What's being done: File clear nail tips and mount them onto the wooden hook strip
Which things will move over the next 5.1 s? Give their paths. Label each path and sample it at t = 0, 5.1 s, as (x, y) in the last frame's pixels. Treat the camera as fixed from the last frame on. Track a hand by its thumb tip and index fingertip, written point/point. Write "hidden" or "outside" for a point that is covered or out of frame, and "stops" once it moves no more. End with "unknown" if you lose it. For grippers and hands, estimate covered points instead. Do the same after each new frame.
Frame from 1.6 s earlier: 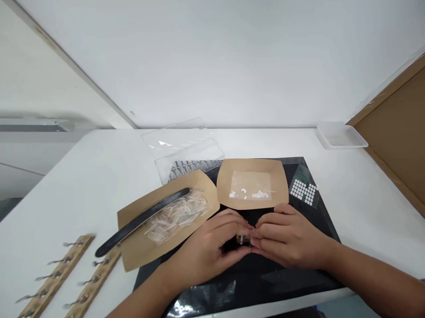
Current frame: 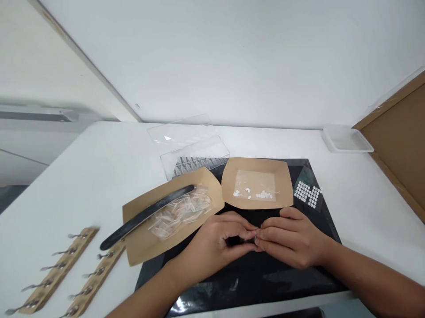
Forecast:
left hand: (258, 249)/(256, 245) (259, 239)/(259, 223)

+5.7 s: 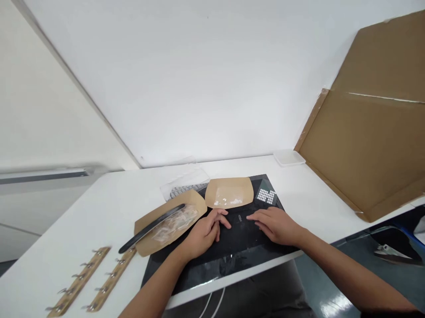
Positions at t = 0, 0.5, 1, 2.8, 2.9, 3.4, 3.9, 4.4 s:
wooden strip with metal nail holders: (112, 279) (112, 279) (112, 279) (112, 279) (112, 279) (106, 289) (91, 306) (113, 306)
left hand: (222, 220)/(228, 215) (229, 231)/(228, 222) (229, 228)/(229, 228) unknown
right hand: (260, 224)/(248, 218) (240, 218)/(243, 217) (240, 214)/(236, 214) (244, 218)/(242, 222) (245, 219)/(243, 222) (245, 218)/(243, 221) (245, 219)/(242, 218) (247, 212)/(245, 213)

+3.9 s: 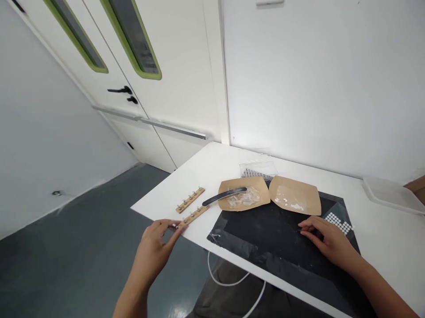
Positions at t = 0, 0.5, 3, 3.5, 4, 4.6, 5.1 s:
wooden strip with metal nail holders: (192, 216) (204, 226) (304, 235) stops
black curved nail file: (224, 194) (224, 194) (229, 195) (233, 184) (285, 191) (288, 199) (288, 201)
clear nail tip: hidden hidden (325, 208) (323, 209) (312, 199) (309, 189) (304, 189)
left hand: (186, 225)/(180, 225) (192, 238)/(188, 232) (240, 182)/(236, 184) (243, 186)/(237, 189) (295, 191)/(296, 192) (298, 197)/(302, 197) (298, 197)/(298, 205)
right hand: (304, 231)/(300, 228) (310, 226)/(306, 224) (330, 211)/(323, 210) (326, 211)/(323, 212) (315, 202)/(312, 203) (311, 190)/(309, 193) (309, 189)/(306, 198)

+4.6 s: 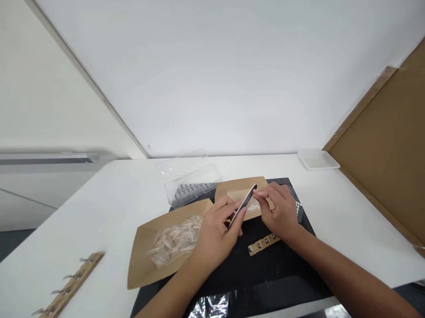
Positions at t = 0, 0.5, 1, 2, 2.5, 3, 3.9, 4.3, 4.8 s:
black curved nail file: (236, 215) (237, 216) (236, 213) (237, 213) (235, 218) (238, 214) (230, 212) (225, 205) (221, 207)
clear nail tip: (254, 193) (250, 195) (247, 197) (254, 200) (255, 199) (257, 198) (254, 200) (250, 204) (251, 210)
left hand: (245, 209)/(251, 205) (245, 209)/(249, 216) (242, 208)/(245, 216) (244, 211)/(251, 200) (245, 214)/(250, 198) (244, 213)/(247, 198) (239, 208)/(238, 196) (236, 201)/(236, 190) (248, 212)/(248, 214)
right hand: (257, 192)/(256, 198) (256, 192)/(256, 204) (251, 196)/(252, 208) (256, 199)/(256, 203) (258, 199)/(258, 202) (259, 197)/(260, 200) (257, 200)/(257, 202) (254, 205)/(257, 208) (258, 212)/(258, 221)

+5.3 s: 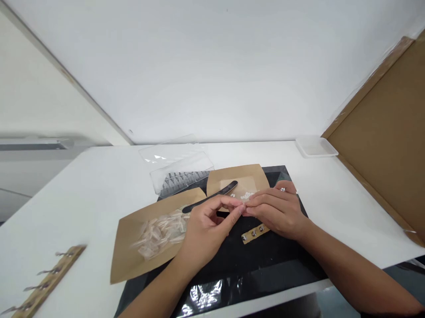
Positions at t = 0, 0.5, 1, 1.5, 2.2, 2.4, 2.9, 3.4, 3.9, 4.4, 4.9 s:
wooden strip with metal nail holders: (258, 231) (258, 231) (256, 232) (255, 232) (255, 233) (255, 233) (252, 233) (249, 238) (248, 239) (247, 238) (248, 236)
left hand: (244, 207)/(243, 207) (247, 214)/(240, 214) (226, 210)/(226, 213) (223, 223)/(226, 218) (226, 228)/(226, 220) (226, 227)/(226, 220) (224, 229)/(226, 220) (224, 227)/(226, 219) (221, 226)/(224, 218) (227, 207)/(224, 207) (223, 199)/(222, 202)
right hand: (248, 210)/(250, 215) (245, 226)/(246, 215) (245, 250)/(245, 234) (244, 251)/(245, 234) (244, 251)/(243, 233) (245, 254)/(243, 231) (244, 247)/(251, 241) (243, 244)/(252, 243) (243, 244)/(252, 242) (243, 243)/(250, 239) (243, 246)/(245, 241)

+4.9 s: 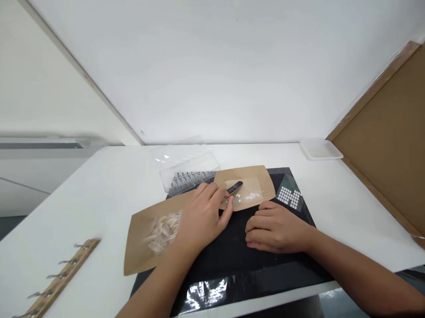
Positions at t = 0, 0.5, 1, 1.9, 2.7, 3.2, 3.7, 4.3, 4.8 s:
wooden strip with metal nail holders: (253, 235) (253, 233) (266, 230) stops
clear sheet of white adhesive dots: (290, 194) (290, 194) (290, 194) (290, 193) (289, 190) (284, 192) (266, 199) (262, 202) (261, 201)
left hand: (230, 198)/(228, 201) (230, 198)/(229, 202) (217, 192)/(230, 178) (230, 197)/(236, 190) (227, 196)/(232, 195) (241, 201)/(247, 194) (249, 206)/(252, 197) (248, 207)/(248, 203) (246, 207)/(248, 204)
right hand: (248, 244)/(250, 239) (251, 238)/(254, 231) (299, 164)/(293, 151) (282, 175)/(281, 169) (285, 194)/(290, 182) (284, 177)/(287, 169) (273, 183)/(278, 179) (271, 184)/(276, 180) (272, 185)/(278, 183)

